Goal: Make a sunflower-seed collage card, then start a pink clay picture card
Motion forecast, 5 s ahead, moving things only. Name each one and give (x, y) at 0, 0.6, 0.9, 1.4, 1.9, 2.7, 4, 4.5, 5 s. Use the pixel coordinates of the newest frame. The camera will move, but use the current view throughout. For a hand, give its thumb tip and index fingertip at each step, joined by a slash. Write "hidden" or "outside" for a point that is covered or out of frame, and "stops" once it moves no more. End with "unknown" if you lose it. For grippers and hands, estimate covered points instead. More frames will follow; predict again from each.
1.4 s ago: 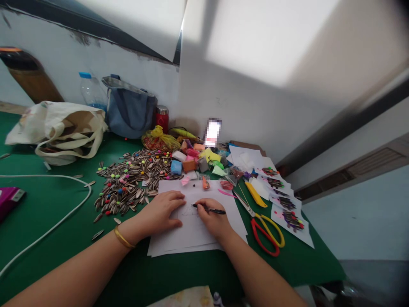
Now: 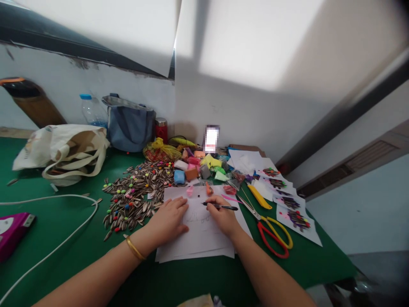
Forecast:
right hand: (209, 204)/(206, 203) (206, 208)/(202, 208) (208, 206)/(204, 207) (211, 205)/(207, 206) (212, 205)/(209, 206) (205, 211)/(202, 211) (210, 208)/(207, 209) (213, 207)/(209, 209) (214, 207)/(211, 208)

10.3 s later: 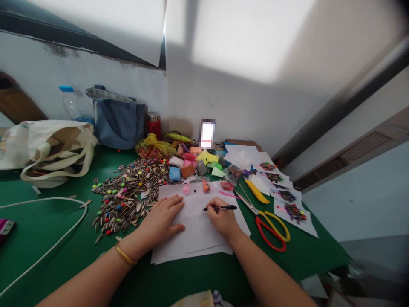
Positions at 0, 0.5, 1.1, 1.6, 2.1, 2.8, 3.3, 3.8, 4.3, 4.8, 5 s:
black pen: (220, 208) (222, 207) (224, 205) (224, 205) (215, 214) (217, 211) (219, 209) (222, 207) (223, 206) stops
right hand: (210, 207)/(208, 210) (212, 207)/(209, 209) (215, 205)/(212, 207) (215, 206)/(211, 208) (204, 213)/(201, 215) (207, 211)/(205, 214) (209, 210)/(207, 213) (212, 209)/(210, 211) (215, 207)/(212, 209) stops

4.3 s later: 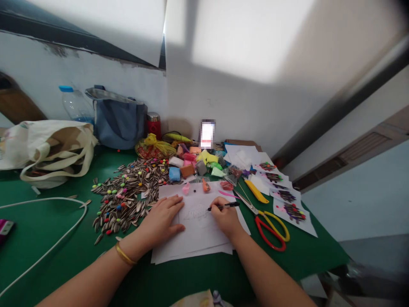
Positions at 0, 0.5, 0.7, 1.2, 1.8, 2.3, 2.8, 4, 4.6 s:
black pen: (223, 206) (225, 205) (225, 205) (223, 206) (217, 212) (216, 213) (218, 211) (224, 205) (227, 202)
right hand: (215, 207)/(212, 209) (216, 207)/(213, 208) (216, 207)/(213, 209) (214, 204)/(211, 206) (208, 212)/(205, 216) (207, 213)/(204, 216) (209, 212)/(207, 215) (216, 208)/(213, 211) (220, 200)/(216, 201)

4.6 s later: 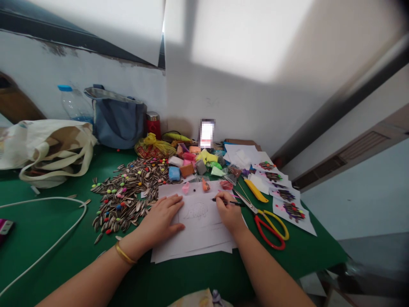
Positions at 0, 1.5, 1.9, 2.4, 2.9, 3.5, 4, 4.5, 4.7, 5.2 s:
small pink clay piece in clear wrap: (186, 188) (186, 188) (186, 188) (186, 188) (194, 189) (191, 205) (190, 204) (189, 203) (188, 202) (182, 207)
left hand: (181, 226)/(185, 203) (181, 223)/(184, 203) (180, 223)/(184, 203) (180, 223)/(186, 205) (178, 210)/(182, 200) (176, 203)/(176, 199) (178, 201)/(173, 199) (175, 203)/(174, 201) (173, 204)/(178, 205) (178, 208)/(183, 210)
right hand: (219, 199)/(215, 200) (217, 198)/(212, 195) (228, 198)/(217, 193) (198, 201)/(193, 188) (190, 194)/(195, 193) (190, 205)/(190, 207) (192, 202)/(190, 203) (192, 202)/(189, 200) (193, 203)/(187, 195) (189, 208)/(184, 206)

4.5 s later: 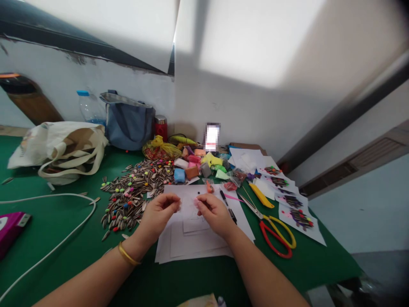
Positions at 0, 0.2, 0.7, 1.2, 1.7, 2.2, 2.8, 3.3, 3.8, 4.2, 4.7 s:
small pink clay piece in clear wrap: (194, 204) (193, 203) (187, 208) (191, 204) (189, 207) (193, 205) (190, 206) (192, 205) (187, 207) (189, 208) (190, 211)
left hand: (180, 203)/(179, 201) (178, 205)/(183, 206) (183, 209)/(188, 211) (177, 207)/(181, 214) (186, 211)/(190, 205) (181, 207)/(189, 199) (185, 209)/(183, 219) (185, 209)/(188, 199) (189, 211)/(190, 205) (191, 210)/(191, 208) (191, 212)/(190, 216)
right hand: (197, 203)/(194, 201) (198, 204)/(192, 196) (194, 210)/(189, 207) (195, 207)/(194, 199) (196, 207)/(197, 205) (194, 207)/(198, 205) (197, 205)/(195, 204) (195, 208)/(195, 205) (193, 209)/(190, 208) (193, 208)/(194, 206) (191, 210)/(194, 210)

